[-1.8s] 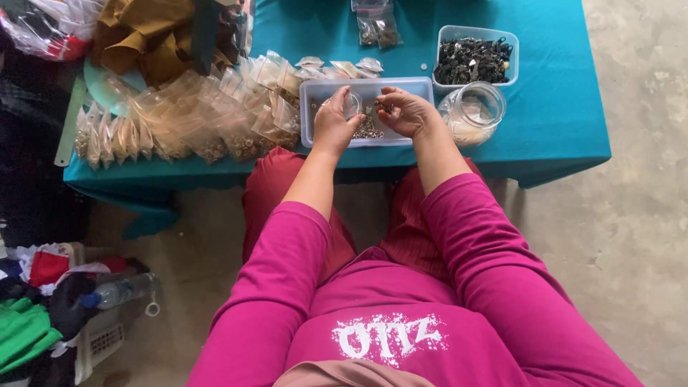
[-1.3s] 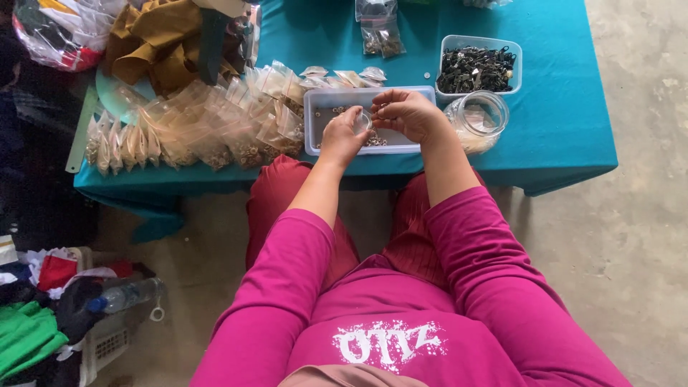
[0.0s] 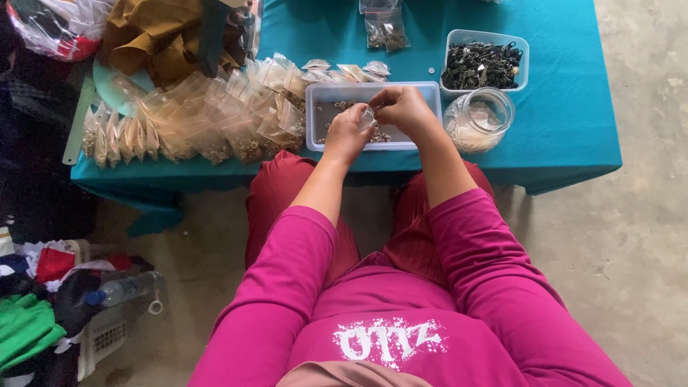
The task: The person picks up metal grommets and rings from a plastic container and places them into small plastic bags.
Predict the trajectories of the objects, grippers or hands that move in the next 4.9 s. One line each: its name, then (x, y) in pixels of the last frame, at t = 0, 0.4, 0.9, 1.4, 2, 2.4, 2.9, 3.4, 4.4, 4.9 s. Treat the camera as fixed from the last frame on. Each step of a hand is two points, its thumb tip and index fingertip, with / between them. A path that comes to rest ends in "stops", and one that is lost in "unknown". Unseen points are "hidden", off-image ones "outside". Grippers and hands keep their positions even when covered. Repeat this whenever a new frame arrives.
small clear zip bag: (367, 119) (367, 120) (368, 119) (367, 120) (348, 102) (349, 102) (351, 105) (353, 107) (362, 121) (364, 121)
handful of metal grommets: hidden hidden hidden hidden hidden hidden hidden (388, 119) (383, 112) (376, 106)
left hand: (374, 127)/(369, 107) (373, 128)/(369, 108) (374, 128)/(369, 108) (374, 128)/(368, 109) (361, 107)/(347, 91) (362, 106)/(348, 90) (364, 111)/(351, 94) (364, 113)/(353, 96) (371, 132)/(364, 108) (370, 128)/(365, 109)
right hand: (376, 116)/(367, 102) (377, 116)/(368, 103) (378, 111)/(368, 102) (374, 107)/(360, 99) (354, 133)/(351, 125) (369, 143)/(372, 134) (381, 138)/(372, 129) (384, 111)/(381, 100) (383, 113)/(377, 99) (381, 108)/(373, 89)

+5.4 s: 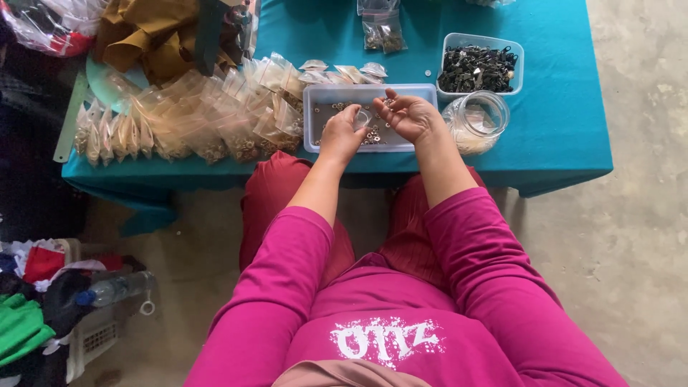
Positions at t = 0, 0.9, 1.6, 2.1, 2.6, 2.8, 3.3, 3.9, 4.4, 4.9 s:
small clear zip bag: (361, 119) (363, 120) (363, 120) (363, 120) (363, 120) (363, 120) (363, 119) (363, 119) (362, 115) (369, 105)
left hand: (367, 128)/(361, 108) (369, 130)/(364, 110) (369, 130)/(363, 110) (369, 130)/(365, 110) (369, 130)/(363, 110) (368, 129)/(364, 111) (368, 128)/(364, 110) (368, 129)/(363, 110) (371, 121)/(366, 103) (385, 115)/(382, 94)
right hand: (391, 106)/(388, 92) (373, 114)/(366, 102) (371, 114)/(366, 102) (373, 113)/(364, 103) (373, 112)/(363, 105) (374, 112)/(361, 105) (370, 112)/(362, 104) (370, 107)/(360, 101) (391, 105)/(369, 102) (375, 94)/(373, 87)

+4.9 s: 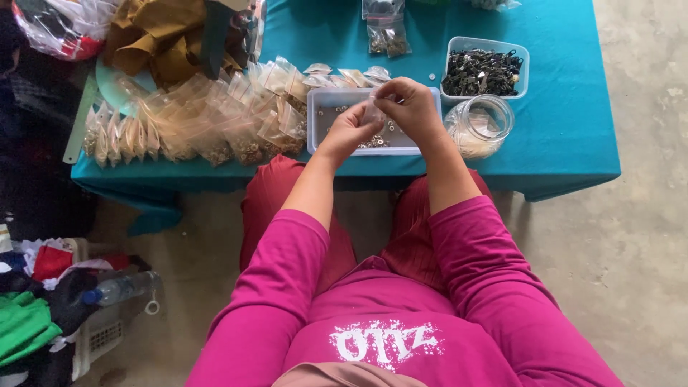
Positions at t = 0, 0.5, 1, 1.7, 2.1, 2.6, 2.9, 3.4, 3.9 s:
small clear zip bag: (372, 112) (375, 115) (375, 116) (365, 113) (356, 104) (347, 104) (346, 103) (357, 113) (365, 117)
left hand: (388, 121)/(385, 100) (389, 138)/(389, 124) (371, 100)/(383, 96) (382, 118)/(375, 103) (373, 109)/(364, 96) (365, 108)/(350, 89) (362, 106)/(344, 89) (370, 122)/(358, 100) (375, 126)/(368, 104)
right hand: (378, 100)/(376, 94) (379, 91)/(381, 92) (388, 90)/(382, 99) (390, 105)/(372, 99) (386, 119)/(379, 113) (367, 146)/(366, 139) (378, 137)/(369, 133) (387, 105)/(385, 94) (378, 108)/(372, 94)

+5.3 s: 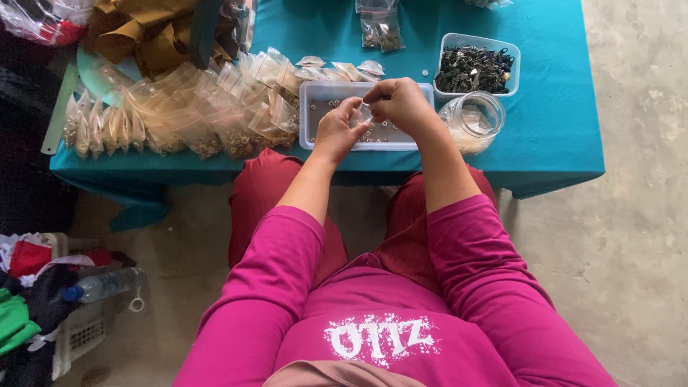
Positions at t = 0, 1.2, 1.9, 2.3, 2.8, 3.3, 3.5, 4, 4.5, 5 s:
small clear zip bag: (360, 115) (365, 111) (365, 109) (402, 53) (374, 74) (380, 74) stops
small clear zip bag: hidden hidden hidden hidden hidden hidden hidden hidden (477, 119) (381, 156)
left hand: (370, 124)/(365, 104) (376, 127)/(376, 100) (378, 125)/(384, 114) (335, 88)/(328, 74) (323, 87)/(315, 68) (311, 82)/(304, 64) (321, 90)/(316, 73) (329, 102)/(329, 88) (342, 125)/(343, 110) (385, 166)/(380, 145)
right hand: (375, 107)/(364, 99) (367, 102)/(366, 97) (364, 99)/(369, 103) (418, 50)/(415, 56) (387, 81)/(386, 82) (405, 71)/(402, 70) (466, 93)/(467, 93) (455, 136)/(462, 120) (485, 111)/(485, 107) (392, 148)/(395, 140)

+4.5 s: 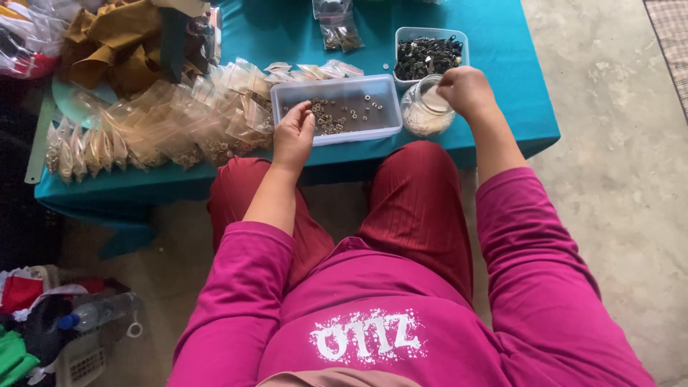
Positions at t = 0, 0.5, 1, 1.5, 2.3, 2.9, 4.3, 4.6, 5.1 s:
small clear zip bag: (434, 99) (350, 139) (324, 109) (319, 119) (322, 120) (334, 129) (331, 124) stops
small clear zip bag: hidden hidden hidden (357, 122) (442, 97) (437, 101) stops
left hand: (311, 115)/(311, 103) (355, 147)/(348, 130) (318, 115)/(318, 113) (317, 112)/(321, 113) (323, 116)/(320, 117) (335, 129)/(330, 128) (328, 127)/(327, 131) (328, 127)/(328, 131) (326, 120)/(327, 126)
right hand: (440, 90)/(440, 87) (359, 131)/(360, 123) (356, 92)/(347, 101) (371, 107)/(373, 108) (460, 81)/(463, 82) (343, 118)/(345, 129) (351, 108)/(342, 108) (353, 95)/(336, 104) (347, 133)/(336, 122)

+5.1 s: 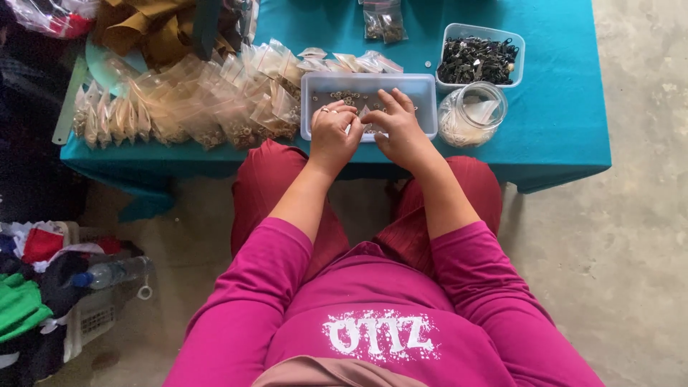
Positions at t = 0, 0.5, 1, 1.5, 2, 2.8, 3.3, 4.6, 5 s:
small clear zip bag: (360, 118) (370, 137) (365, 160) (313, 92) (306, 83) (308, 85) (347, 107) (354, 135) (330, 99)
left hand: (357, 118)/(357, 124) (378, 136)/(383, 114) (378, 163)/(382, 153) (321, 85)/(321, 70) (313, 76)/(306, 64) (325, 81)/(309, 66) (365, 116)/(351, 90) (373, 129)/(372, 123) (337, 93)/(335, 81)
right hand: (377, 135)/(367, 122) (378, 139)/(383, 135) (372, 163)/(368, 163) (365, 91)/(354, 86) (343, 123)/(336, 110) (347, 118)/(346, 120) (365, 111)/(355, 104) (375, 131)/(365, 133) (395, 96)/(394, 96)

